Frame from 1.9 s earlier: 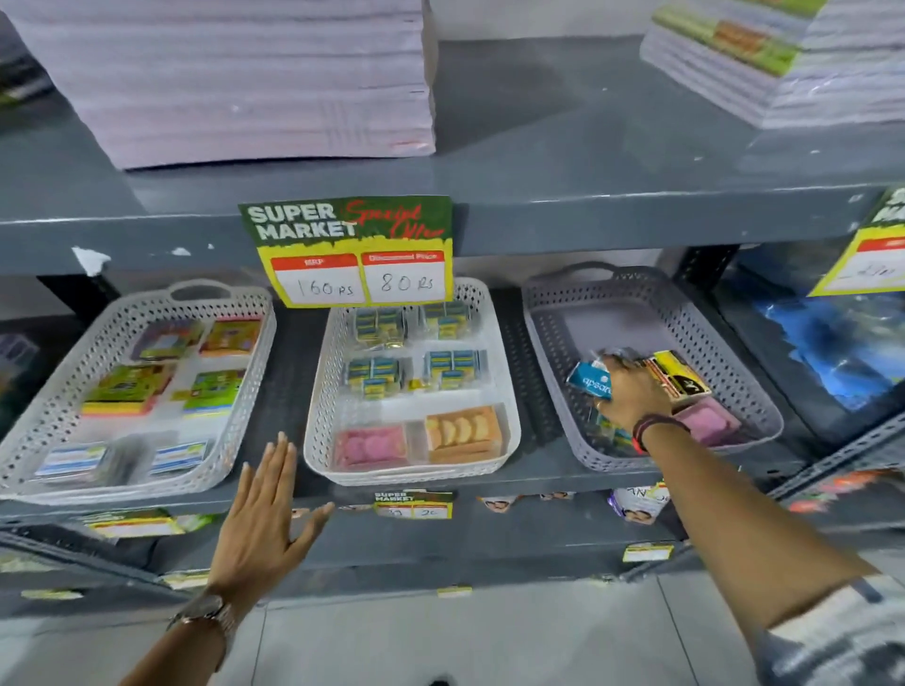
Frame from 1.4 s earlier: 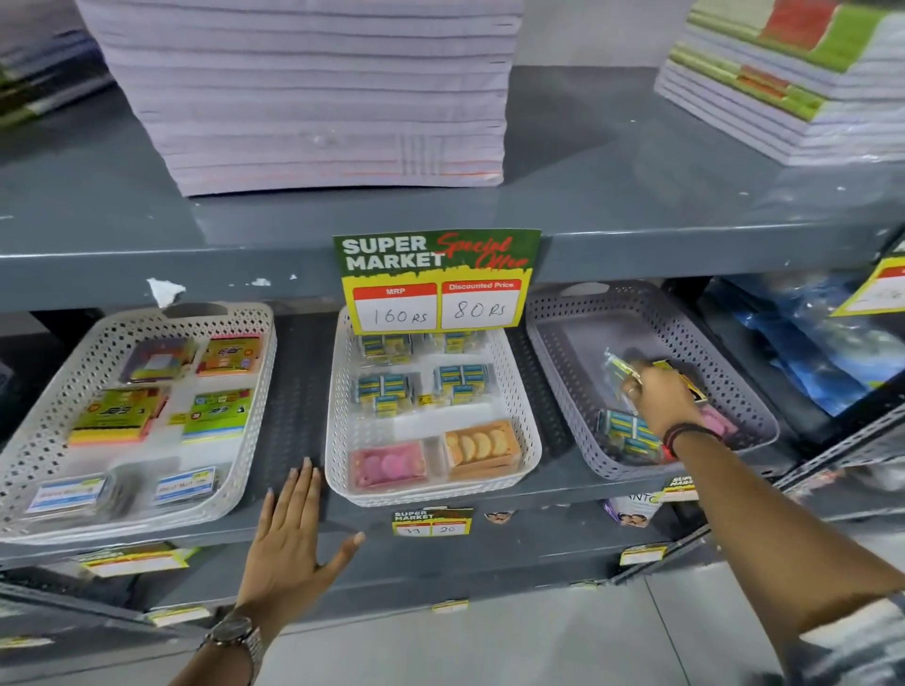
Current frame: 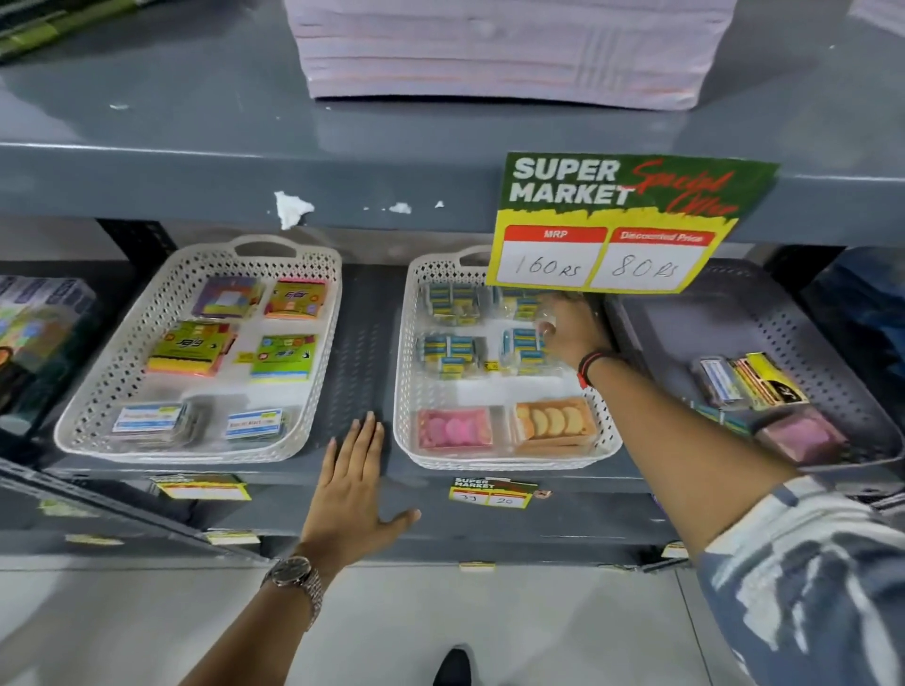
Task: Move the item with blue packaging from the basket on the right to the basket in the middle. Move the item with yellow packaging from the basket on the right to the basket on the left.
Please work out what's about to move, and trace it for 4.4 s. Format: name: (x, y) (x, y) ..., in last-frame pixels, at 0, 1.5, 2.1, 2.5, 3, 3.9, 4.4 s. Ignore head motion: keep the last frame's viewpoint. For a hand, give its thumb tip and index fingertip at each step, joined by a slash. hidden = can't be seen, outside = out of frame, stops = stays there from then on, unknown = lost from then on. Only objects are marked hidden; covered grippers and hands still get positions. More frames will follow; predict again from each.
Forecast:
clear pack of blue erasers: (718, 417) (712, 421) (581, 316) (455, 345) (444, 348) (454, 349) (454, 349)
right hand: (548, 321)/(546, 314) (711, 442)/(716, 419) (567, 313)/(563, 287) (448, 338)/(448, 320) (440, 337)/(434, 324) (719, 401)/(751, 383) (718, 394)/(747, 375)

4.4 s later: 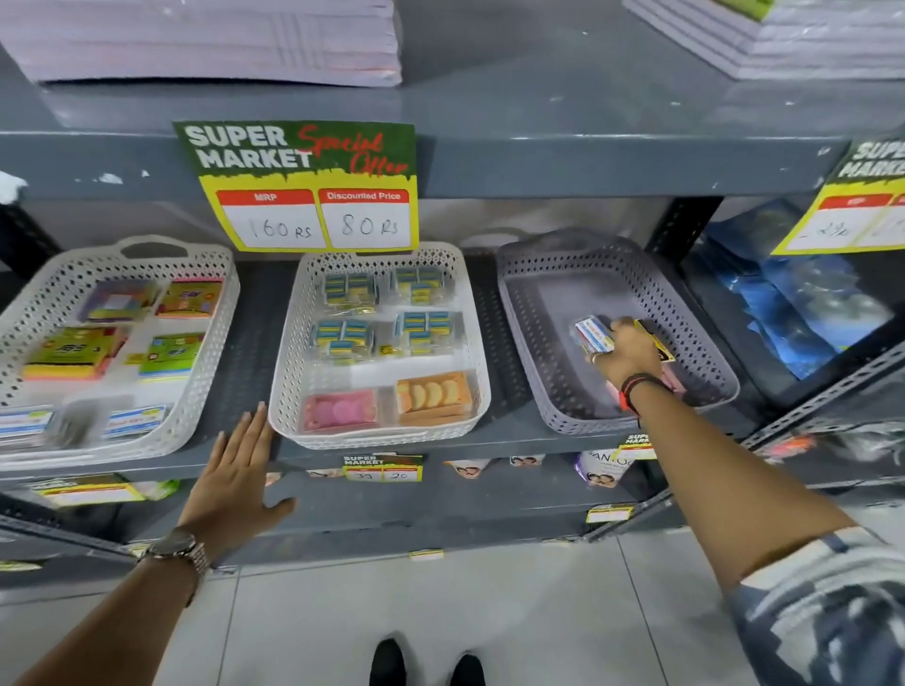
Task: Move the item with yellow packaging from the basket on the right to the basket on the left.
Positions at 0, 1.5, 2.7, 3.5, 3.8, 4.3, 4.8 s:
clear box with blue-white label: (594, 335) (121, 413) stops
yellow and black sticky note pack: (653, 342) hidden (628, 342) (545, 265) (352, 267) (161, 329) (168, 352)
left hand: (293, 500)/(268, 421) (224, 524)/(200, 449) (283, 506)/(256, 433) (245, 511)/(221, 438) (244, 523)/(215, 440) (243, 518)/(211, 435) (243, 515)/(208, 436)
right hand: (587, 358)/(612, 339) (131, 392)/(137, 359) (620, 354)/(660, 348) (546, 265)/(550, 273) (365, 266)/(384, 254) (151, 330)/(175, 301) (168, 312)/(164, 313)

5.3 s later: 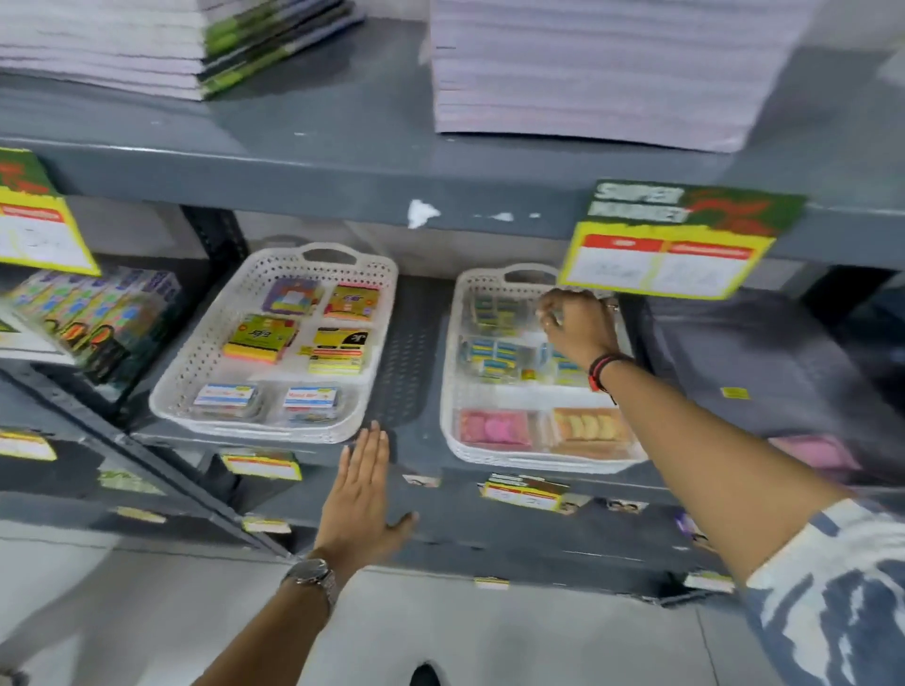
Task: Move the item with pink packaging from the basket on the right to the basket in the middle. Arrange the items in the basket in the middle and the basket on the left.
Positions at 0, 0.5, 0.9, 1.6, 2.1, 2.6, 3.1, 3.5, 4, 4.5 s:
pink eraser pack: (814, 453) (814, 453) (811, 460) (683, 360) (488, 412) (493, 418) (499, 418) stops
orange biscuit-shaped eraser pack: (590, 429) (590, 429) (590, 429) (590, 429) (590, 429) (590, 429) (578, 428) (577, 423) (576, 425) (568, 426)
left hand: (413, 524)/(384, 443) (431, 525)/(397, 448) (442, 526)/(404, 429) (448, 523)/(408, 426) (441, 537)/(407, 444) (440, 501)/(405, 421) (494, 411)/(506, 371) (503, 437)/(506, 400) (503, 442)/(513, 393) (500, 445)/(505, 399)
right hand: (552, 317)/(541, 313) (791, 428)/(765, 405) (849, 463)/(792, 429) (661, 389)/(657, 349) (490, 429)/(486, 411) (527, 402)/(517, 356) (595, 436)/(573, 399) (591, 438)/(589, 416) (585, 446)/(586, 420) (586, 444)/(575, 420)

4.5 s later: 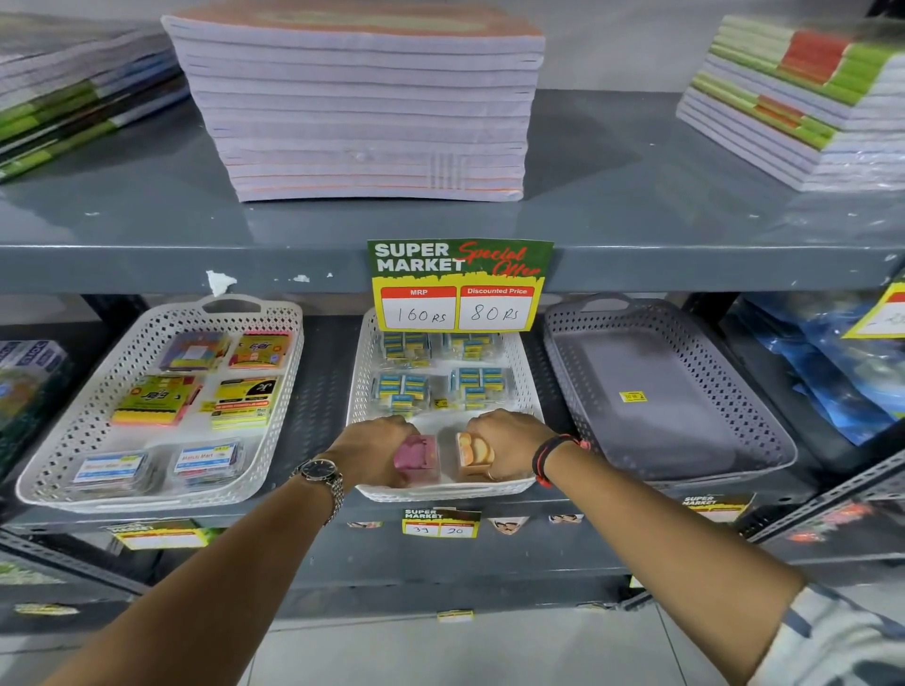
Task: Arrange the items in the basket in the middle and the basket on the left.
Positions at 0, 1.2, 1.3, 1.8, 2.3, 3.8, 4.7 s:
clear pack of blue erasers: (479, 383) (469, 382) (470, 382) (467, 385) (468, 386) (451, 383) (451, 383)
yellow and black sticky note pack: (243, 400) (243, 400) (243, 400) (243, 400) (243, 400) (230, 403) (210, 400)
left hand: (412, 480)/(417, 432) (409, 415)/(415, 366) (408, 413)/(413, 366) (408, 417)/(414, 364) (404, 412)/(398, 354) (210, 430)/(224, 401) (177, 476)/(204, 436)
right hand: (494, 467)/(483, 444) (482, 408)/(472, 367) (483, 407)/(471, 369) (481, 407)/(474, 371) (476, 410)/(475, 363) (261, 417)/(256, 407) (206, 477)/(236, 441)

